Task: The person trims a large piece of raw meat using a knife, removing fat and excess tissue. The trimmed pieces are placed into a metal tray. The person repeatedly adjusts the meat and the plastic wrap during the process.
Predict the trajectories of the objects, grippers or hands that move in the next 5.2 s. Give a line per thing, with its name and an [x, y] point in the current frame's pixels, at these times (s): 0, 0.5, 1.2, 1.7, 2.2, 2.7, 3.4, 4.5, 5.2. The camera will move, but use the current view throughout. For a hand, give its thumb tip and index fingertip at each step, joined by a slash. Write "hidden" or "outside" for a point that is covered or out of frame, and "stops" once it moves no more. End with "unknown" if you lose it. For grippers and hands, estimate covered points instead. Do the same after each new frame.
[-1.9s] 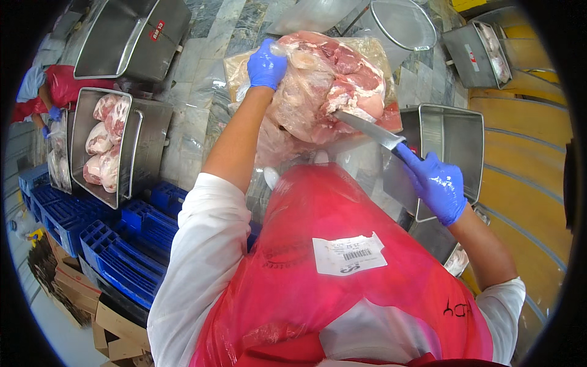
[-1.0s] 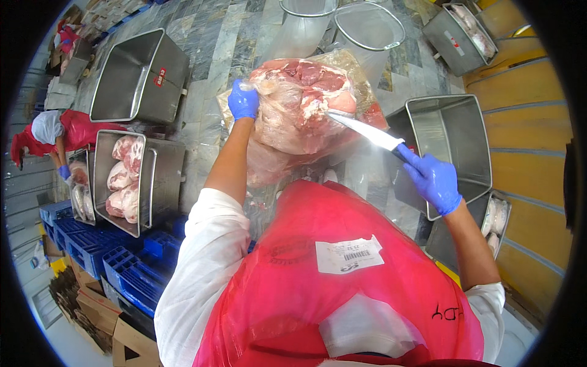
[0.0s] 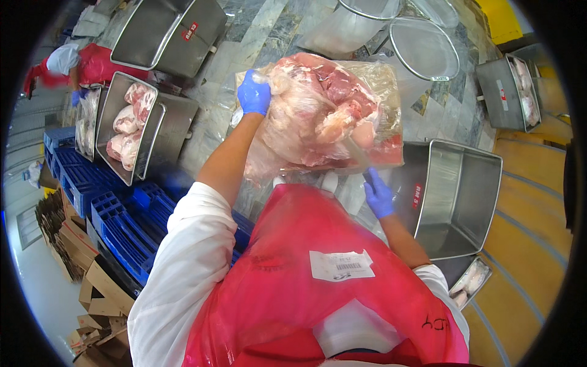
large piece of raw meat: [316, 108] [316, 110] [328, 106] [317, 109] [317, 113] [321, 118] [320, 125] [318, 121] [318, 119]
black-handled knife: [362, 163] [367, 171] [378, 134] [371, 155] hidden hidden hidden hidden hidden
clear plastic wrap: [277, 127] [274, 130] [310, 134] [305, 137] [295, 137] [295, 149] [285, 159] [283, 136] [281, 137]
left hand: [263, 80]/[258, 74] [278, 78]/[279, 62] [313, 95]/[314, 77] [313, 96]/[311, 79] [301, 98]/[304, 82] [307, 113]/[305, 105] [306, 133]/[300, 129] [288, 85]/[281, 76] [283, 84]/[274, 76]
right hand: [364, 184]/[370, 168] [373, 200]/[381, 181] [375, 133]/[386, 125] [315, 111]/[323, 95] [348, 146]/[350, 128] [354, 144]/[359, 126] [355, 139]/[360, 119] [360, 142]/[366, 118] [374, 144]/[382, 140]

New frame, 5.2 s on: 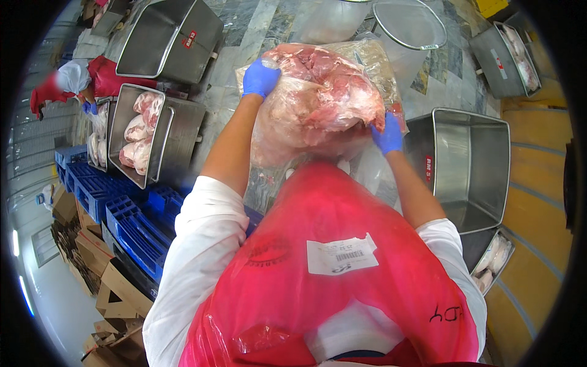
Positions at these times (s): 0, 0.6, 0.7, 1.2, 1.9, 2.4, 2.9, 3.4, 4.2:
large piece of raw meat: [316, 96] [326, 95] [329, 94] [320, 95] [321, 92] [326, 94] [327, 92] [320, 92] [324, 97]
black-handled knife: hidden [412, 115] [405, 118] [377, 109] [389, 129] [385, 123] [381, 96] [380, 128] [380, 147]
clear plastic wrap: [283, 117] [289, 114] [290, 114] [292, 114] [290, 115] [292, 113] [301, 113] [291, 111] [284, 129]
left hand: [279, 68]/[270, 63] [284, 64]/[277, 58] [285, 63]/[280, 56] [288, 61]/[280, 52] [285, 65]/[277, 61] [281, 60]/[276, 55] [286, 58]/[281, 53] [289, 63]/[280, 60] [311, 98]/[324, 84]
right hand: [376, 117]/[383, 113] [414, 145]/[419, 135] [413, 155]/[419, 137] [389, 132]/[387, 119] [401, 157]/[392, 136] [399, 157]/[392, 134] [398, 110]/[389, 98] [393, 157]/[391, 136] [392, 186]/[395, 164]

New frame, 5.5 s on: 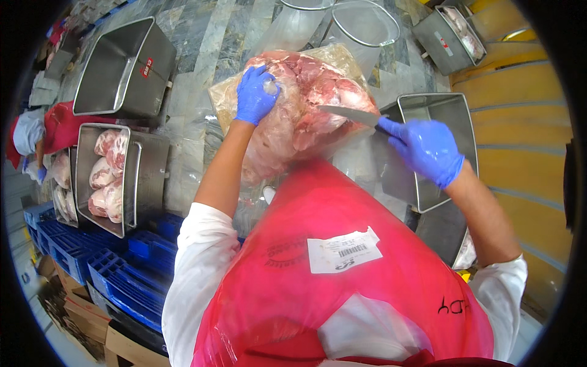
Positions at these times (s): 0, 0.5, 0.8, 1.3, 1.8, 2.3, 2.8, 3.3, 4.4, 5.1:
large piece of raw meat: [307, 101] [302, 99] [298, 98] [299, 96] [298, 96] [298, 95] [303, 96] [305, 99] [302, 92] [298, 91]
black-handled knife: [367, 118] [333, 102] [320, 99] [328, 87] [332, 94] [370, 117] [355, 135] [373, 122] [366, 124] [344, 123]
left hand: [275, 86]/[270, 80] [281, 87]/[276, 80] [280, 88]/[276, 81] [282, 88]/[278, 81] [282, 88]/[279, 83] [275, 86]/[273, 80] [266, 89]/[265, 82] [271, 95]/[268, 87] [268, 96]/[267, 82] [254, 95]/[250, 81]
right hand: [393, 140]/[382, 124] [363, 104]/[357, 101] [347, 104]/[342, 97] [355, 80]/[355, 77] [359, 91]/[351, 85] [397, 132]/[384, 116] [374, 162]/[372, 144] [406, 144]/[393, 126] [395, 141]/[377, 130] [365, 140]/[354, 128]

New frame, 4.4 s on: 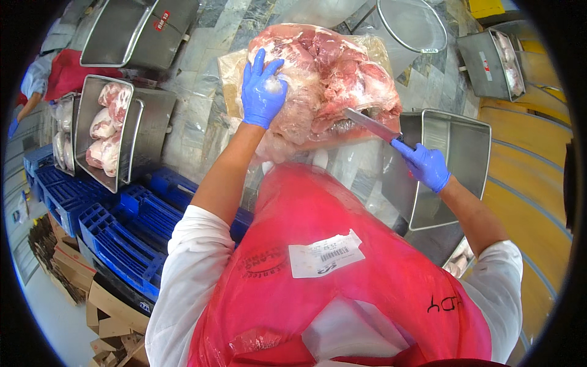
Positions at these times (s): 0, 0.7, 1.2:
black-handled knife: [382, 132] [359, 121] [412, 131]
clear plastic wrap: [289, 119] [276, 119] [281, 130]
left hand: [281, 78]/[282, 62] [266, 74]/[264, 57] [296, 92]/[305, 66]
right hand: [408, 159]/[393, 143] [378, 145]/[369, 130] [401, 158]/[413, 145]

